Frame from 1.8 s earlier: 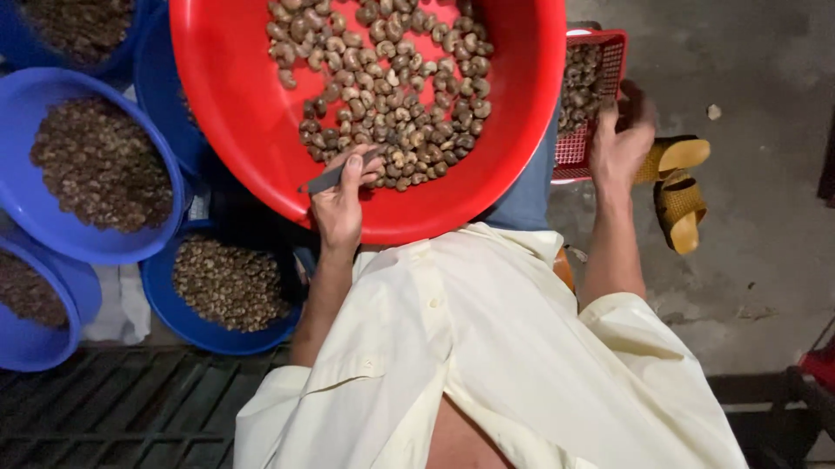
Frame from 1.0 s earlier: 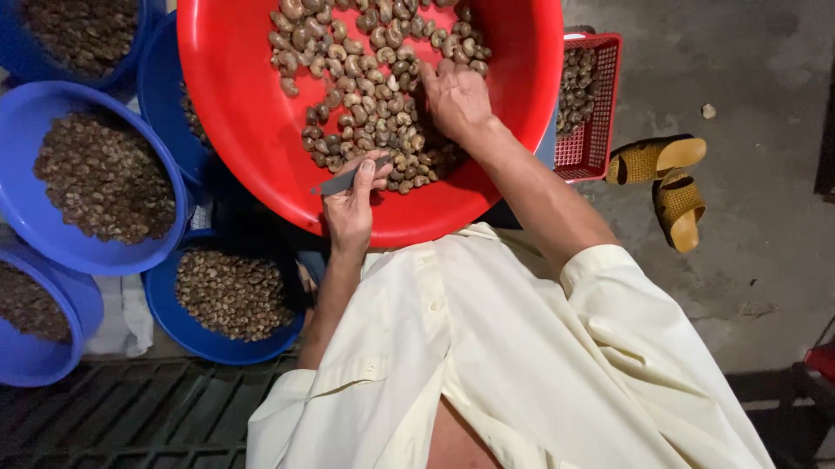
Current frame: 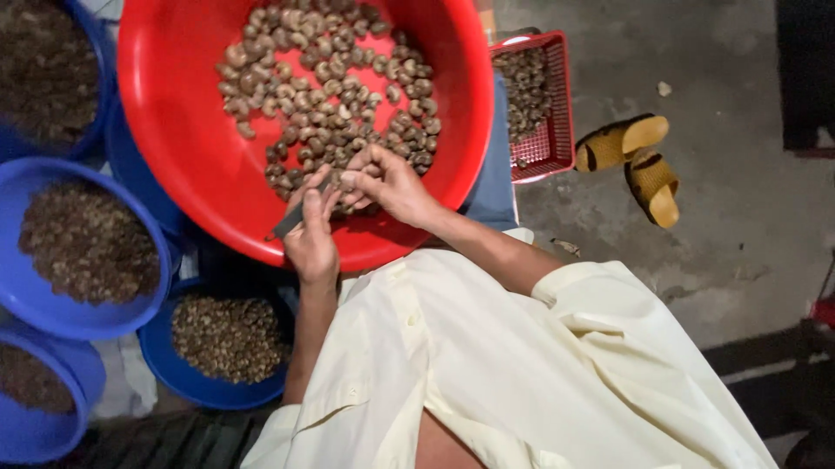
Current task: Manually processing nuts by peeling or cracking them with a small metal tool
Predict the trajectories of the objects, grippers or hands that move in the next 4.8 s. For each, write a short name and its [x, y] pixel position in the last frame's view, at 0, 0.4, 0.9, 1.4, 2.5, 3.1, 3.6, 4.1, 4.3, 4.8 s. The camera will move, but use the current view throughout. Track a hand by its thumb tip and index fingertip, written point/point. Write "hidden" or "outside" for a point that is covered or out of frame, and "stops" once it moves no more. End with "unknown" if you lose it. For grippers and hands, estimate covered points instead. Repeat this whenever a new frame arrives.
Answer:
small metal peeling knife: [298, 212] [287, 213] [298, 204] [300, 207] [314, 211] [317, 213] [312, 210] stops
brown cashew nut: [338, 179] [326, 178] [328, 174] [329, 174] [349, 184] [359, 176] [382, 150] hidden hidden hidden
left hand: [311, 194]/[318, 177] [299, 196]/[307, 178] [305, 188]/[308, 171] [310, 187]/[312, 173] [332, 193]/[342, 181] [337, 192]/[344, 178] [325, 194]/[334, 178] [323, 194]/[334, 177] [324, 193]/[335, 177] [315, 195]/[325, 178]
right hand: [350, 176]/[350, 166] [337, 177]/[329, 161] [341, 179]/[332, 164] [341, 179]/[331, 162] [354, 187]/[349, 164] [361, 186]/[354, 163] [384, 155]/[380, 129] [542, 80]/[553, 66] [537, 72]/[548, 50] [381, 169]/[382, 156]

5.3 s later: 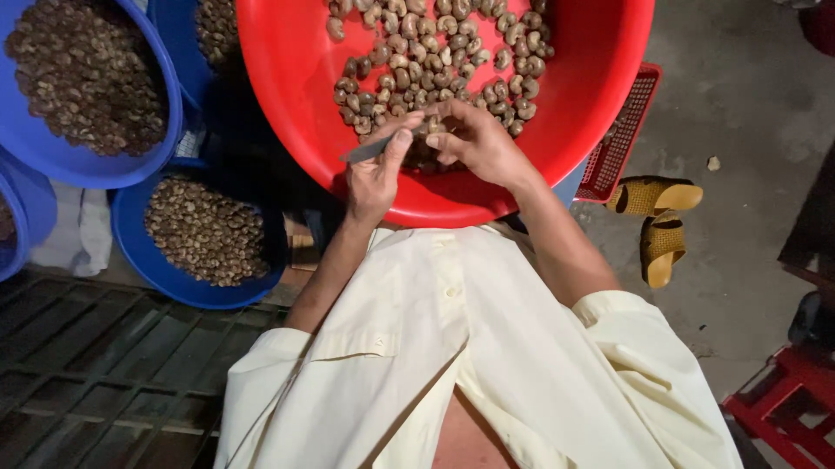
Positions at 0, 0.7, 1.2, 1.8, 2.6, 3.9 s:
brown cashew nut: [432, 129] [439, 132] [437, 129] [440, 130] [538, 104] hidden
left hand: [405, 134]/[417, 122] [417, 141]/[428, 129] [417, 137]/[426, 125] [422, 141]/[430, 129] [403, 134]/[414, 119] [394, 135]/[403, 118]
right hand: [434, 142]/[430, 113] [444, 147]/[437, 112] [441, 141]/[435, 107] [442, 141]/[430, 117] [548, 107]/[548, 88] [448, 116]/[448, 110]

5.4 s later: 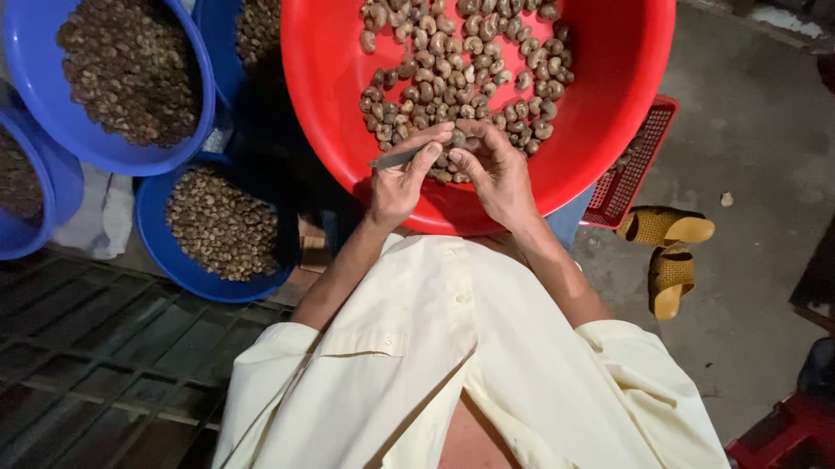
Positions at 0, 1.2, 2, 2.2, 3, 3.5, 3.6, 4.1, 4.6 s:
brown cashew nut: [457, 139] [539, 126] hidden hidden hidden hidden hidden hidden hidden
right hand: [455, 153]/[458, 126] [547, 128]/[541, 119] [536, 127]/[547, 106] [472, 136]/[474, 129] [468, 145]/[474, 122] [463, 140]/[462, 118] [464, 139]/[463, 118] [464, 140]/[463, 120] [465, 142]/[468, 124]

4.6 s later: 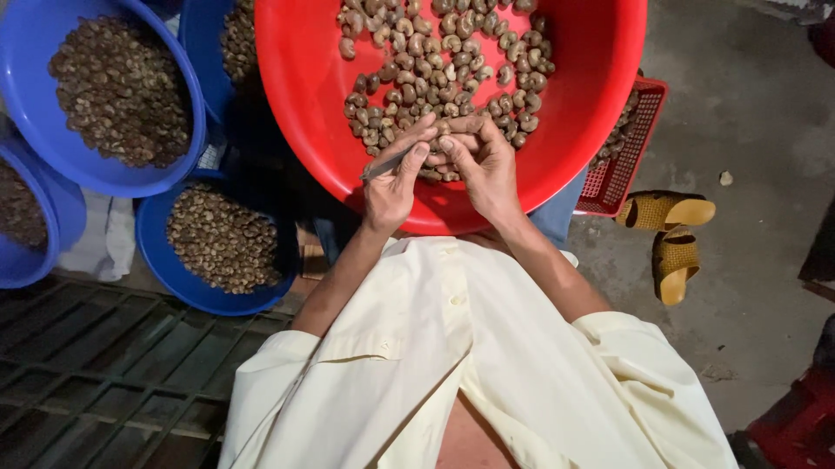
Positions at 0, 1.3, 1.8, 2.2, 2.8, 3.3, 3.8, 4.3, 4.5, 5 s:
small metal peeling knife: [391, 163] [391, 163] [389, 162] [385, 158] [385, 153] [372, 152] [386, 159] stops
brown cashew nut: [442, 129] [448, 130] [445, 138] [583, 107] hidden hidden hidden hidden hidden hidden
left hand: [422, 147]/[432, 129] [421, 147]/[433, 136] [419, 150]/[432, 139] [412, 148]/[425, 135] [407, 143]/[419, 131] [396, 139]/[410, 127] [418, 146]/[429, 134] [421, 149]/[433, 135] stops
right hand: [448, 142]/[450, 124] [445, 142]/[448, 120] [439, 152]/[446, 129] [572, 116]/[587, 98] [594, 102]/[606, 86] [432, 145]/[433, 137] [435, 151]/[437, 128] [442, 154]/[448, 128] [443, 152]/[447, 127] [442, 157]/[452, 138]

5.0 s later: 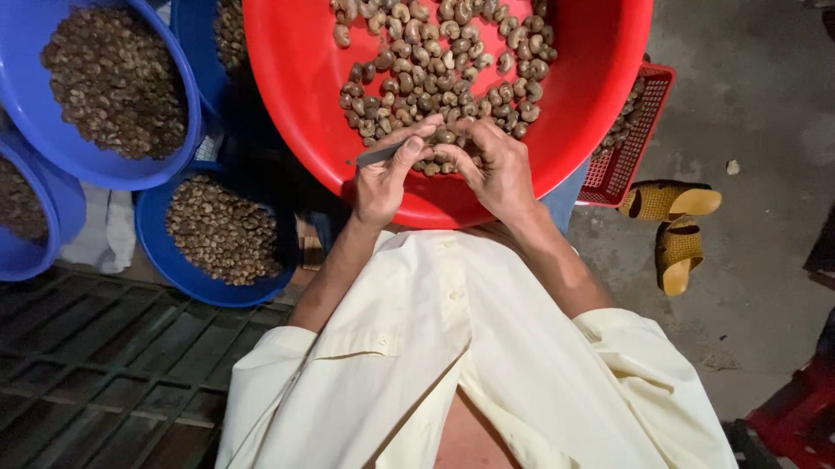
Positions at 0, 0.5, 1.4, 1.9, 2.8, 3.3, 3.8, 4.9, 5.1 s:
small metal peeling knife: [386, 152] [383, 155] [373, 142] [364, 138] [360, 139] [386, 150] stops
brown cashew nut: [442, 137] [441, 135] [681, 101] hidden hidden hidden hidden hidden hidden
left hand: [416, 142]/[432, 130] [416, 143]/[429, 128] [398, 132]/[411, 117] [385, 126]/[397, 110] [381, 125]/[394, 112] [420, 134]/[429, 117] stops
right hand: [440, 148]/[450, 128] [440, 147]/[442, 139] [670, 106]/[678, 99] [514, 110]/[520, 84] [419, 146]/[420, 138] [443, 128]/[436, 112] [457, 129]/[447, 124] [452, 136]/[450, 122] [449, 140]/[453, 123]

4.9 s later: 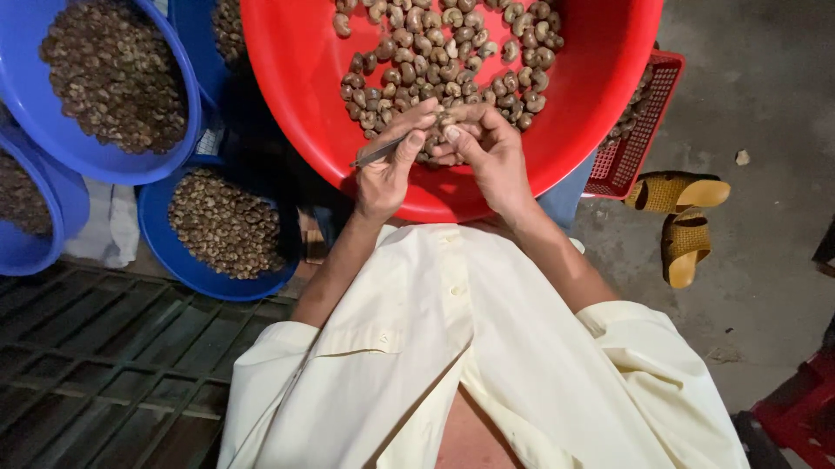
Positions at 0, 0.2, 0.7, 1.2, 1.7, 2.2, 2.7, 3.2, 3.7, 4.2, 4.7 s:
small metal peeling knife: [384, 151] [387, 149] [392, 149] [392, 149] [378, 139] [376, 136] [365, 132] [363, 129] [371, 133] [365, 131] [372, 134]
brown cashew nut: [445, 122] [445, 123] [446, 119] [446, 126] [644, 87] hidden hidden hidden hidden hidden hidden
brown cashew nut: hidden hidden hidden hidden hidden hidden hidden hidden [399, 107] [409, 109] [419, 111]
left hand: [418, 134]/[431, 116] [420, 133]/[432, 116] [424, 136]/[436, 124] [426, 135]/[437, 121] [405, 128]/[416, 111] [400, 125]/[412, 111] [386, 117]/[394, 106] [382, 117]/[386, 105] [395, 115]/[400, 101] [385, 119]/[394, 106] [393, 124]/[403, 109]
right hand: [453, 130]/[452, 116] [451, 134]/[455, 116] [445, 132]/[457, 117] [445, 139]/[468, 90] [632, 98]/[653, 72] [626, 102]/[640, 82] [444, 132]/[439, 129] [418, 138]/[413, 119] [406, 117]/[401, 98] [417, 118]/[413, 102] [427, 121]/[424, 109]

